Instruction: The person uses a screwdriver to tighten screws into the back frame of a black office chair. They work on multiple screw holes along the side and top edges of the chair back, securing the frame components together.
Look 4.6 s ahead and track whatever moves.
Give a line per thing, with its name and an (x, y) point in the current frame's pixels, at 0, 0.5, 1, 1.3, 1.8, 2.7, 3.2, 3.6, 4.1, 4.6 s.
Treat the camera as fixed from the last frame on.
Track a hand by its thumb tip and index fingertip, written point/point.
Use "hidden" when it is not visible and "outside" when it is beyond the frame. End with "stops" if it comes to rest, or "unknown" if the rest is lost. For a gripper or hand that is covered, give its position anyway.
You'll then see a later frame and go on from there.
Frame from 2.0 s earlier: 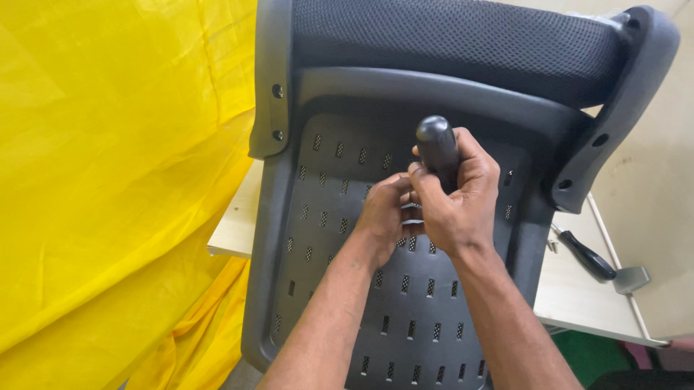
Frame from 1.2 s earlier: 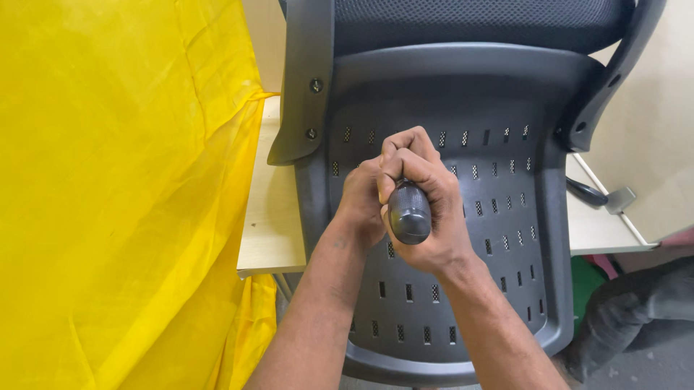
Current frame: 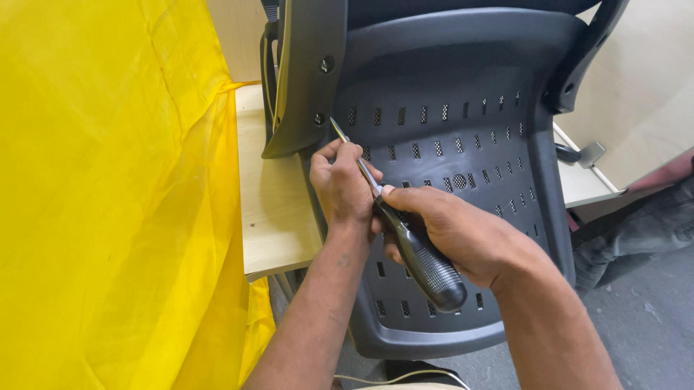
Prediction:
black-handled screwdriver: (403, 231) (377, 228) (382, 215) (383, 200) (368, 216) (406, 160) (395, 162) (395, 171) (378, 170) (420, 157)
left hand: (354, 148)/(349, 144) (342, 144)/(336, 147) (333, 136)/(332, 145) (334, 131)/(350, 152) (327, 129)/(338, 150) (336, 122)/(350, 139) (339, 126)/(350, 142) (334, 127)/(346, 141) (327, 125)/(331, 134) (335, 119)/(345, 143)
right hand: (391, 189)/(379, 230) (372, 184)/(353, 215) (369, 168)/(351, 202) (368, 147)/(337, 175) (341, 158)/(336, 194) (392, 118)/(372, 127) (365, 120)/(357, 134) (360, 124)/(352, 144) (366, 107)/(344, 162) (506, 98)/(426, 175)

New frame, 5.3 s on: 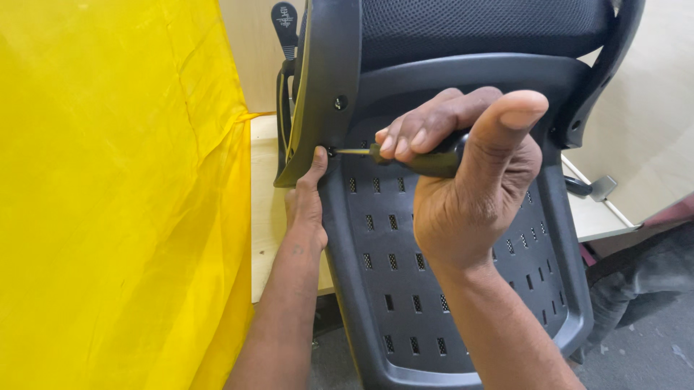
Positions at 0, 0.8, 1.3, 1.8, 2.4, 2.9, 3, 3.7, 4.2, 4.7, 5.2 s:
black-handled screwdriver: (418, 156) (409, 145) (408, 137) (404, 133) (418, 128) (412, 116) (407, 114) (414, 114) (400, 135) (403, 107) (422, 108)
left hand: (322, 148)/(327, 163) (331, 150)/(322, 166) (332, 149)/(320, 169) (332, 150)/(321, 169) (329, 149)/(323, 170) (341, 154)/(324, 167) (340, 154)/(323, 166) (345, 164)/(297, 167) (351, 158)/(337, 139) (344, 150)/(335, 142) (351, 146)/(337, 138)
right hand: (521, 133)/(427, 161) (555, 104)/(465, 152) (537, 63)/(467, 159) (471, 99)/(439, 169) (492, 59)/(462, 131) (485, 73)/(449, 133) (485, 76)/(449, 135) (486, 46)/(462, 126) (443, 64)/(421, 132) (503, 88)/(450, 140) (525, 24)/(475, 88)

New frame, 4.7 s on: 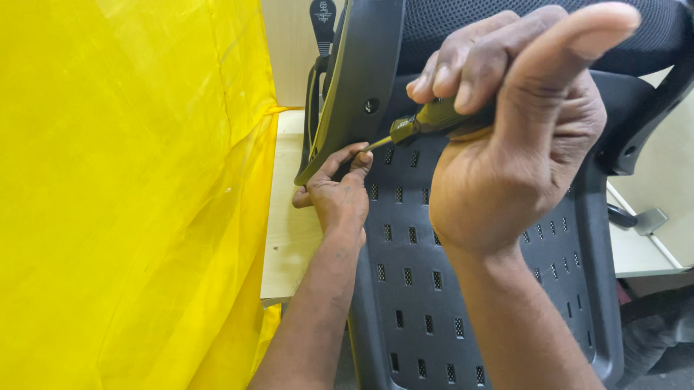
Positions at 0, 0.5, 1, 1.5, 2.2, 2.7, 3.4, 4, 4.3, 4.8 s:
black-handled screwdriver: (436, 117) (457, 119) (429, 99) (444, 126) (446, 111) (439, 148) (436, 172) (442, 186) (411, 192) (420, 198)
left hand: (372, 154)/(364, 145) (379, 150)/(366, 140) (372, 151)/(365, 147) (375, 154)/(367, 147) (376, 155)/(370, 145) (374, 158)/(369, 148) (373, 158)/(367, 147) (362, 144)/(387, 179) (369, 143)/(375, 164) (370, 144)/(372, 160)
right hand: (554, 106)/(485, 157) (589, 35)/(520, 102) (517, 97)/(461, 153) (584, 38)/(512, 108) (524, 69)/(471, 133) (529, 141)/(474, 192) (507, 144)/(439, 163) (544, 135)/(492, 221) (467, 172)/(434, 236) (478, 179)/(486, 255)

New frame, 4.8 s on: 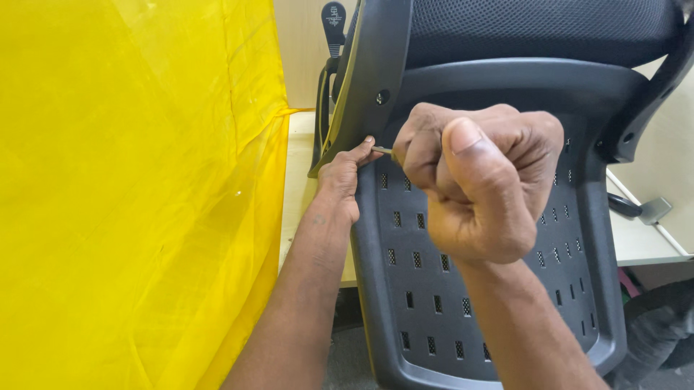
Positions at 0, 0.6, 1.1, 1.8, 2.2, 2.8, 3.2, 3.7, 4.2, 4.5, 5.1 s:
black-handled screwdriver: (418, 158) (435, 153) (435, 161) (434, 150) (438, 150) (444, 167) (451, 157) (462, 149) (440, 165) (437, 183) (446, 174)
right hand: (464, 135)/(475, 209) (527, 92)/(464, 151) (521, 135)/(449, 169) (532, 99)/(483, 189) (526, 117)/(458, 164) (558, 122)/(454, 183) (595, 139)/(476, 168) (587, 103)/(480, 151) (513, 159)/(442, 172) (489, 176)/(431, 195) (538, 163)/(460, 188)

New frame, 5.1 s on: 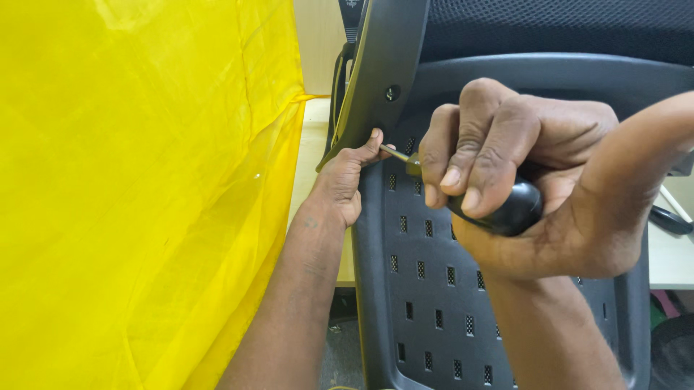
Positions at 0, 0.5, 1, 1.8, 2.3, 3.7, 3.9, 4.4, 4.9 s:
black-handled screwdriver: (468, 193) (448, 178) (471, 185) (463, 188) (477, 172) (518, 183) (519, 163) (504, 184) (489, 191)
left hand: (381, 126)/(390, 144) (377, 128)/(381, 145) (383, 132)/(390, 146) (379, 134)/(388, 152) (383, 174)/(349, 168) (424, 164)/(422, 149) (423, 159)/(370, 138) (404, 157)/(349, 126) (398, 158)/(406, 144)
right hand: (586, 193)/(484, 209) (572, 169)/(669, 121) (617, 125)/(683, 37) (665, 153)/(647, 67) outside/(513, 159) (508, 128)/(460, 191) (493, 117)/(460, 171) (487, 147)/(458, 169) (445, 156)/(467, 163)

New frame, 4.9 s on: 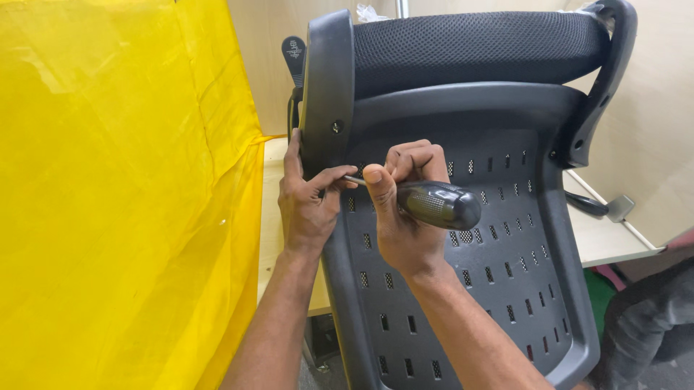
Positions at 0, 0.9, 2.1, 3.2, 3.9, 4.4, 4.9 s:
black-handled screwdriver: (414, 199) (413, 186) (413, 165) (413, 154) (408, 155) (406, 148) (397, 156)
left hand: (348, 179)/(352, 165) (343, 177)/(346, 168) (346, 175)/(343, 164) (350, 174)/(341, 165) stops
right hand: (372, 175)/(395, 178) (373, 180)/(400, 166) (361, 175)/(381, 154) (373, 163)/(382, 149) (362, 174)/(389, 141) (362, 160)/(371, 143) (352, 173)/(372, 152)

